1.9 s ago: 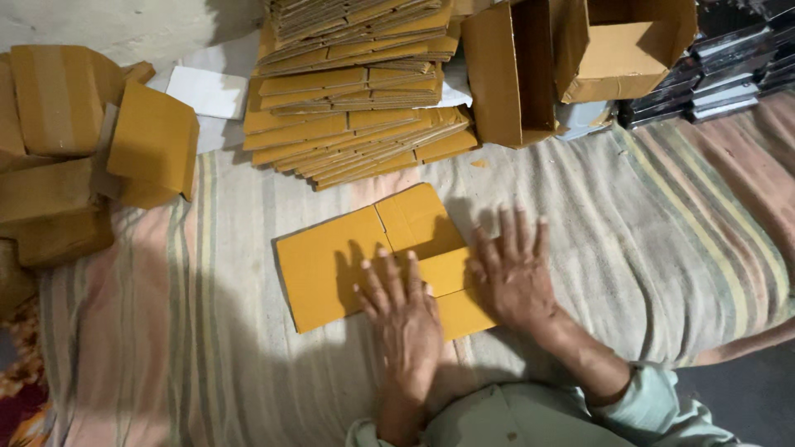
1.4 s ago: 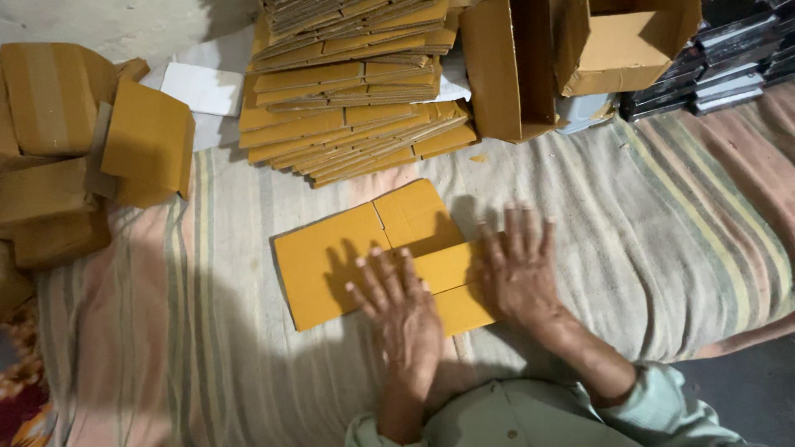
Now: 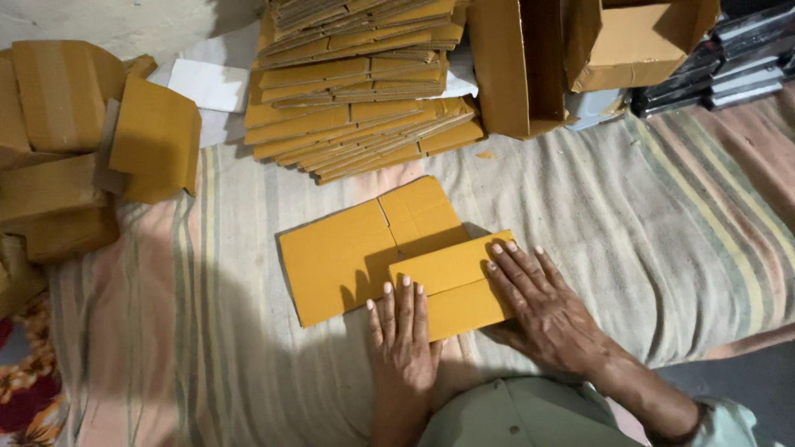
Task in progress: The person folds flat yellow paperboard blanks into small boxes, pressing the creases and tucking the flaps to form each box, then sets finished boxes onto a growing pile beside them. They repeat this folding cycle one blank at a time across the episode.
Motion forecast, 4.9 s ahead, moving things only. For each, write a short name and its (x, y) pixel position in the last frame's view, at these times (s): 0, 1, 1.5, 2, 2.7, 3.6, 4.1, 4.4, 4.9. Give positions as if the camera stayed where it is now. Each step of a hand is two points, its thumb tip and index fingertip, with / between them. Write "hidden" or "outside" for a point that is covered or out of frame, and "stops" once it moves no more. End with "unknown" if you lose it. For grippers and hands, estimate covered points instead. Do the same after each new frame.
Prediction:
small yellow paperboard box: (456, 287) (457, 279) (458, 276) (460, 278) (379, 298) hidden hidden hidden hidden
yellow paperboard box blank: (368, 247) (368, 247) (368, 247) (368, 247) (368, 247) (365, 257) (410, 263) (434, 263) (452, 260)
left hand: (451, 332)/(420, 283) (441, 321)/(421, 269) (454, 281)/(427, 245) (426, 265)/(385, 242) (433, 299)/(426, 290) (408, 300)/(406, 284) (354, 305)/(291, 300) (324, 297)/(298, 275) (315, 305)/(332, 294)
right hand: (487, 331)/(488, 262) (474, 317)/(466, 258) (454, 301)/(448, 249) (497, 254)/(511, 222) (429, 280)/(442, 240) (409, 246)/(433, 206) (489, 250)/(489, 244) (517, 253)/(512, 240) (526, 238)/(509, 224)

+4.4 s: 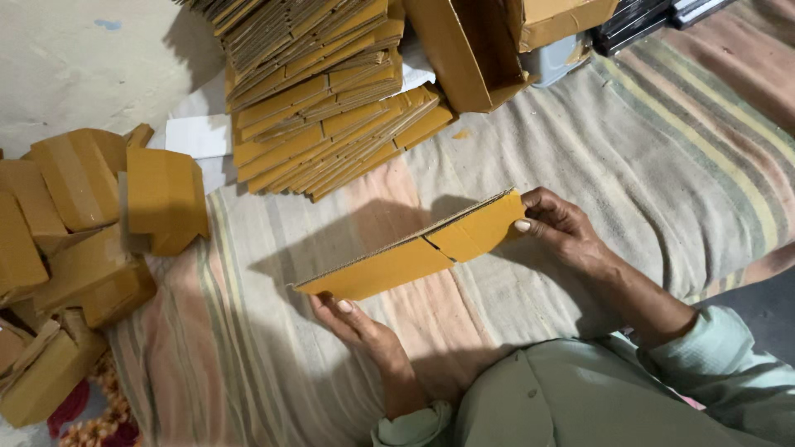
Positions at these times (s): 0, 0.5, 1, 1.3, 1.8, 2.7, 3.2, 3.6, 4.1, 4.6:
yellow paperboard box blank: (416, 252) (434, 245) (439, 248) (437, 241) (420, 244) (403, 213) (452, 211) (472, 214) (468, 215) (462, 222)
left hand: (341, 305)/(316, 290) (335, 313)/(351, 300) (437, 284)/(371, 264) (460, 273)/(407, 244) (450, 270)/(421, 261) (416, 257)/(376, 253) (447, 281)/(420, 277) (466, 295)/(421, 272) (428, 279)/(421, 267) (419, 265)/(352, 238)
right hand: (518, 221)/(510, 210) (523, 205)/(505, 195) (530, 210)/(509, 204) (525, 201)/(511, 190) (467, 194)/(481, 187) (464, 261)/(465, 206) (498, 242)/(506, 222) (514, 266)/(516, 232) (516, 232)/(517, 221) (506, 221)/(512, 159)

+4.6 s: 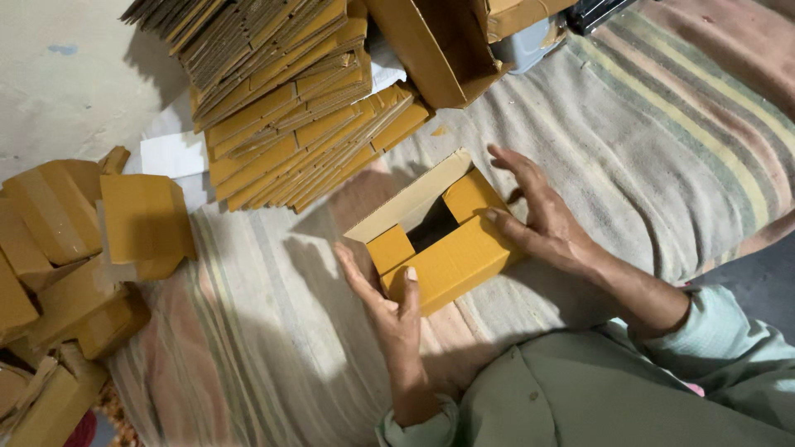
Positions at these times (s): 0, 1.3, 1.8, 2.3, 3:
left hand: (409, 268)/(338, 247) (429, 263)/(391, 234) (402, 233)/(376, 216) (419, 224)/(403, 215) (418, 229)/(405, 208)
right hand: (492, 216)/(493, 153) (447, 236)/(447, 178) (453, 245)/(446, 188) (444, 233)/(440, 190) (425, 233)/(424, 210)

